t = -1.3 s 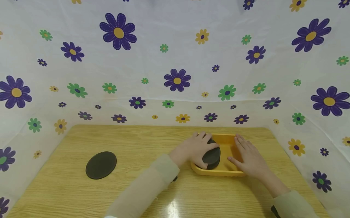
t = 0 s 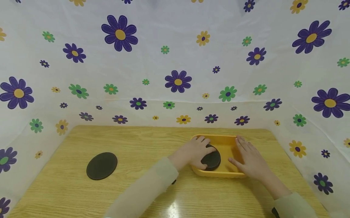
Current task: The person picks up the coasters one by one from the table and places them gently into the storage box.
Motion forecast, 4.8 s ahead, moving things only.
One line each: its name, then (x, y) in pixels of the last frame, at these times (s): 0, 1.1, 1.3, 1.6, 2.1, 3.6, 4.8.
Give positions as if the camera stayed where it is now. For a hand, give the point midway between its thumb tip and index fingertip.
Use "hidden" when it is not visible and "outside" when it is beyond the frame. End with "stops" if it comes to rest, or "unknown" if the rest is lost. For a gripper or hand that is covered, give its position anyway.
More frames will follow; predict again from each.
left hand: (211, 157) (183, 152) (175, 153) (166, 156) (154, 160) (123, 164) (118, 164)

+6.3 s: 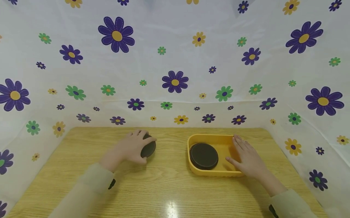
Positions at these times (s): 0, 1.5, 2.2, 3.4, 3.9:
round black coaster: (145, 147) (195, 147) (206, 152) (205, 156) (204, 156)
left hand: (153, 148) (202, 149) (214, 154) (211, 155) unknown

